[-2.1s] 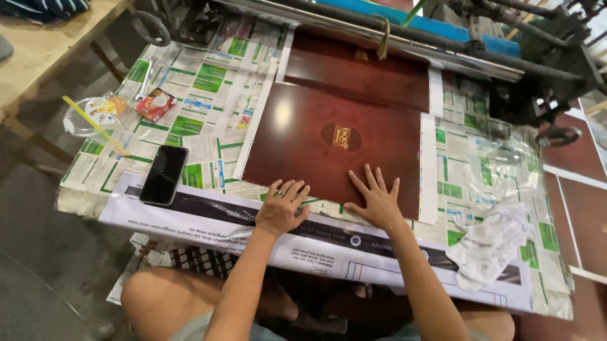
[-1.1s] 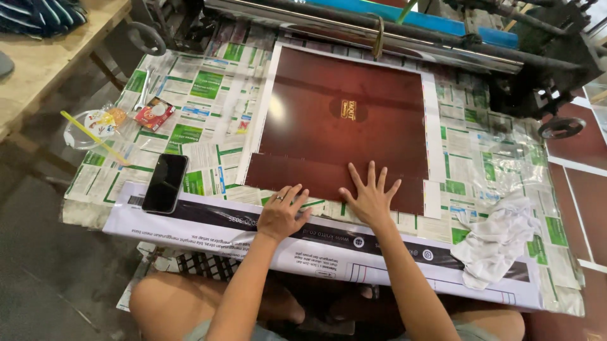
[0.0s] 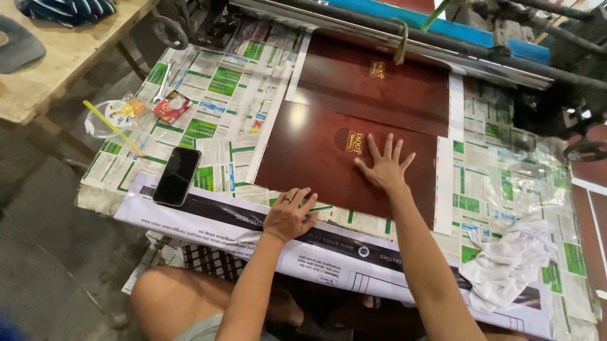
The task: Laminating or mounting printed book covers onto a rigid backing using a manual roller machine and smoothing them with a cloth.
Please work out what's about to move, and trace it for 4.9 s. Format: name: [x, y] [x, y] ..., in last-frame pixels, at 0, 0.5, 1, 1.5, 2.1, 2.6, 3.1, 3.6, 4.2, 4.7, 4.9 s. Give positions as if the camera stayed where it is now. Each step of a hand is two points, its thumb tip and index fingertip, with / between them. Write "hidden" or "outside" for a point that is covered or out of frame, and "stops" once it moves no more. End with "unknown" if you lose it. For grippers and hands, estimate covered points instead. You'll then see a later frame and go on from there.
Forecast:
maroon printed cover sheet: [377, 76] [386, 66] [386, 66] hidden hidden hidden hidden hidden hidden hidden hidden
maroon printed cover sheet: [351, 156] [360, 145] [362, 127] [364, 113] [372, 82] [383, 71] [383, 71] hidden hidden hidden hidden
maroon printed cover sheet: hidden hidden [344, 191] [344, 191] [344, 191] [353, 148] [365, 141] [365, 126] [374, 93] [377, 84] [377, 82]
right hand: [355, 161]/[371, 136] [355, 209]/[359, 180] [345, 210]/[358, 182] [350, 188]/[368, 162] [355, 152]/[373, 129] [344, 203]/[361, 169] [368, 182]/[373, 168] [356, 205]/[372, 179] [363, 166]/[379, 142] [367, 152]/[384, 129] [368, 148]/[386, 127]

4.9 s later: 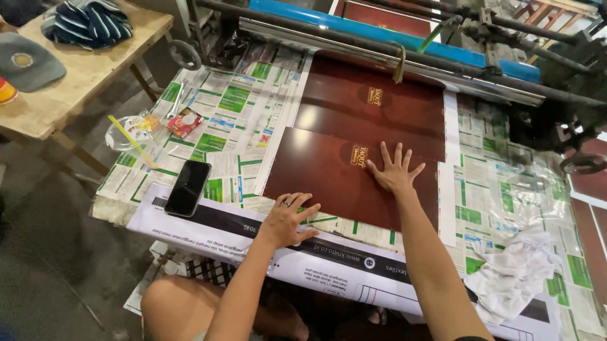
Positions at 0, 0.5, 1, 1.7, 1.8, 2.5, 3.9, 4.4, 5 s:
maroon printed cover sheet: [356, 172] [357, 160] [369, 145] [370, 121] [372, 118] [376, 95] hidden hidden hidden
maroon printed cover sheet: hidden hidden [347, 196] [347, 196] [347, 196] [347, 196] [361, 145] [364, 126] [366, 107]
right hand: [367, 163]/[385, 143] [350, 222]/[358, 192] [365, 201]/[372, 187] [357, 189]/[372, 167] [357, 184]/[372, 163] [360, 156]/[377, 136] [351, 212]/[356, 192] [355, 191]/[368, 169] [362, 161]/[376, 140]

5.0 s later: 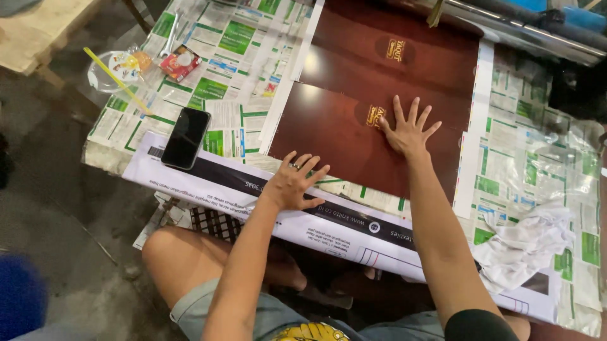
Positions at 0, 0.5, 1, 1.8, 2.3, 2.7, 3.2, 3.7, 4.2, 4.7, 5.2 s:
maroon printed cover sheet: [393, 55] [400, 44] [400, 44] hidden hidden hidden hidden hidden hidden hidden hidden
maroon printed cover sheet: [370, 133] [370, 133] [382, 108] [393, 85] [404, 67] [405, 56] [415, 35] [415, 35] hidden hidden hidden
maroon printed cover sheet: hidden hidden [366, 160] [366, 160] [366, 160] [366, 160] [366, 160] [394, 108] [392, 100] [401, 72] [408, 56]
left hand: [323, 202]/[326, 168] [322, 199]/[325, 166] [325, 201]/[328, 164] [327, 191]/[321, 156] [329, 193]/[320, 158] [327, 192]/[320, 156] [325, 189]/[317, 159] [327, 196]/[320, 168] stops
right hand: [380, 120]/[397, 97] [362, 140]/[382, 110] [382, 170]/[385, 150] [375, 165]/[393, 142] [380, 145]/[399, 124] [382, 134]/[401, 112] [375, 144]/[398, 117] [394, 170]/[399, 149] [371, 181]/[385, 157] [379, 151]/[395, 128] [383, 134]/[400, 112]

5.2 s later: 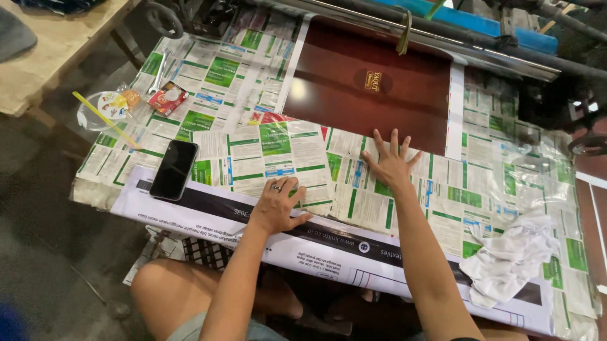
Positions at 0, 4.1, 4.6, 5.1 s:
stack of maroon cover sheets: hidden outside outside [600, 314]
left hand: [310, 215]/[301, 190] outside/[488, 333] [431, 317]/[410, 340] [361, 267]/[363, 213]
right hand: [362, 153]/[377, 131] outside unknown

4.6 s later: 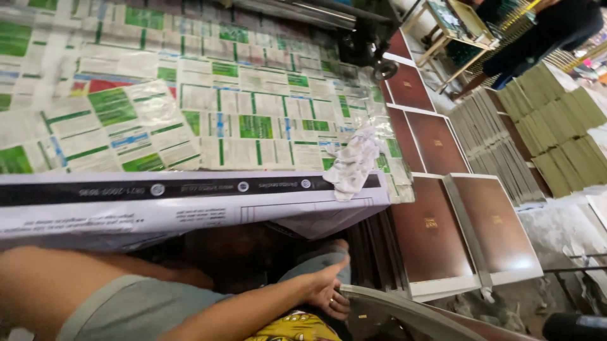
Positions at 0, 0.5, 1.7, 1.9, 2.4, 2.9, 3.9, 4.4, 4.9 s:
stack of maroon cover sheets: [417, 317] [360, 176] [223, 118] [229, 121] [226, 120] [223, 120] [226, 130] [228, 144] [226, 134]
left hand: [344, 257]/[344, 287] [200, 215]/[201, 182] [148, 140]/[121, 127] [174, 166]/[176, 168] [203, 175]/[218, 170] [193, 170]/[209, 159] [212, 190]/[220, 190] [216, 200]/[236, 201] [150, 144]/[124, 133]

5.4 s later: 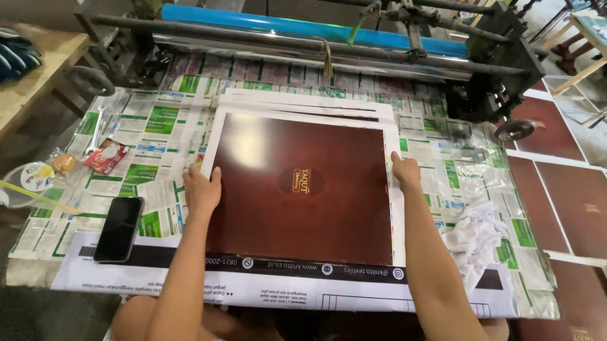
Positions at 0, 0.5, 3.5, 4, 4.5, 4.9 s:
stack of maroon cover sheets: [301, 181] [306, 190] [293, 216] stops
maroon printed cover sheet: hidden hidden [293, 152] [305, 123] [311, 99] [307, 113]
left hand: [221, 169]/[199, 161] [198, 159]/[200, 175] [160, 256]/[101, 187] [258, 281]/[246, 245] stops
right hand: [394, 152]/[404, 161] [414, 157]/[401, 162] [297, 214]/[306, 187] [305, 192]/[314, 165] [303, 178]/[315, 151] [306, 283]/[307, 254]

